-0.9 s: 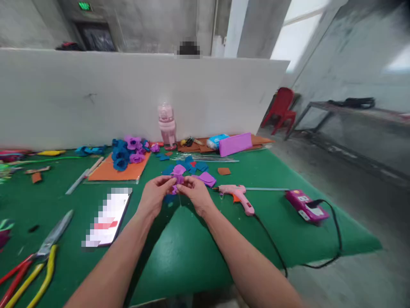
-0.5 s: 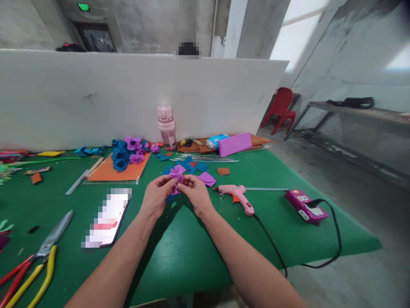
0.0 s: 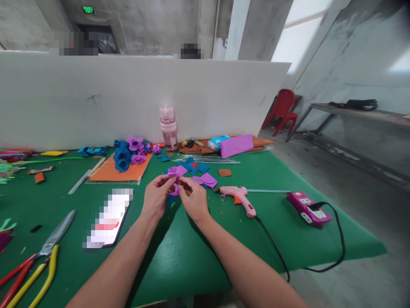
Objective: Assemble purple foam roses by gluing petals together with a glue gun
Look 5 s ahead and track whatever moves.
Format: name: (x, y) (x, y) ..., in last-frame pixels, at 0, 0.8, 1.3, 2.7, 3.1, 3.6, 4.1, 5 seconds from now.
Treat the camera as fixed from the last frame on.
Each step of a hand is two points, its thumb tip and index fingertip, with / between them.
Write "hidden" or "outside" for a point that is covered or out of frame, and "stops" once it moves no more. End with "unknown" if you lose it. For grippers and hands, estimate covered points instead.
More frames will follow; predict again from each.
pink glue gun: (239, 194) (239, 194) (239, 194) (239, 194) (239, 194) (236, 194) (219, 196) (199, 193)
left hand: (177, 178)/(174, 177) (175, 178)/(170, 179) (173, 176)/(168, 178) (177, 180)/(170, 178) (178, 181)/(172, 177) (176, 189)/(172, 183) stops
right hand: (180, 186)/(176, 178) (174, 194)/(171, 178) (180, 185)/(177, 181) (180, 184)/(180, 184) (209, 199)/(204, 199) (243, 205)/(244, 207) (223, 202)/(217, 206) (199, 214)/(197, 194)

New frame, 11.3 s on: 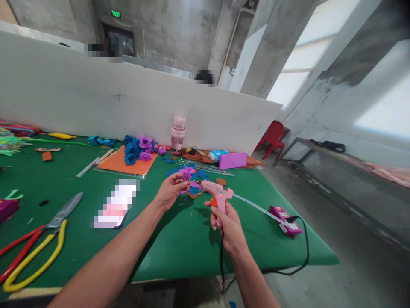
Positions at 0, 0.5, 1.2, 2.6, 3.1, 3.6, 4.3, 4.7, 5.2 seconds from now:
pink glue gun: (219, 193) (225, 191) (223, 197) (226, 199) stops
left hand: (190, 183)/(186, 178) (189, 182)/(185, 177) (188, 182)/(184, 177) (186, 180)/(180, 174) (185, 179)/(179, 174) (183, 178)/(177, 173) (183, 177)/(176, 172) (187, 182)/(182, 170) (188, 182)/(182, 171)
right hand: (212, 205)/(211, 203) (226, 201)/(224, 204) (220, 198)/(221, 199) (181, 181)/(181, 175) (181, 181)/(183, 172) (181, 182)/(182, 173) (188, 178)/(188, 174) (188, 178)/(188, 178) (187, 178)/(190, 175)

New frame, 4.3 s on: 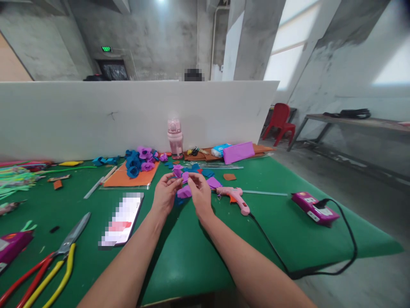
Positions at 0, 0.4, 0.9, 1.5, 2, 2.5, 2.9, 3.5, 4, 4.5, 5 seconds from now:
left hand: (183, 180)/(175, 175) (188, 184)/(181, 173) (188, 183)/(182, 173) (183, 178)/(183, 177) (183, 180)/(182, 178) (185, 180)/(182, 178) (176, 173)/(182, 179) (185, 179)/(185, 180) (186, 181)/(184, 181) (186, 180)/(185, 180) (187, 183)/(186, 183)

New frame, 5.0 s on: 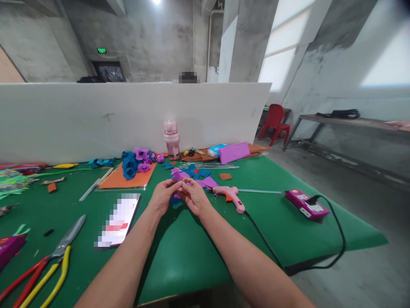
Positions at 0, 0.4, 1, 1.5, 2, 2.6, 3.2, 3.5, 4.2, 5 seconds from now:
purple foam rose: (177, 175) (179, 174) (182, 175) (179, 178) (179, 181) (179, 179) (176, 184) (176, 184) (178, 182) (179, 179)
left hand: (183, 183)/(182, 183) (182, 182)/(182, 181) (176, 177)/(177, 177) (175, 178)/(173, 181) (177, 178)/(174, 178) (169, 172)/(171, 176) (173, 177)/(173, 184) (174, 176)/(175, 180) stops

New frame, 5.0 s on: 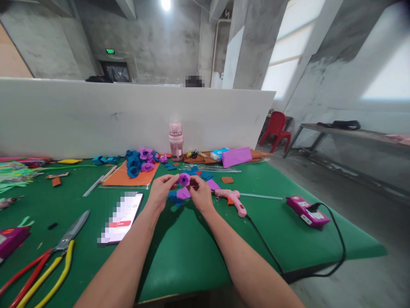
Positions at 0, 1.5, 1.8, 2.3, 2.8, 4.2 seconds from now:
left hand: (180, 176)/(180, 180) (186, 182)/(187, 184) (182, 182)/(184, 184) (179, 182)/(180, 181) (180, 185)/(181, 183) (186, 187)/(186, 189)
right hand: (189, 185)/(185, 181) (185, 182)/(185, 175) (191, 177)/(190, 180) (189, 177)/(183, 182) stops

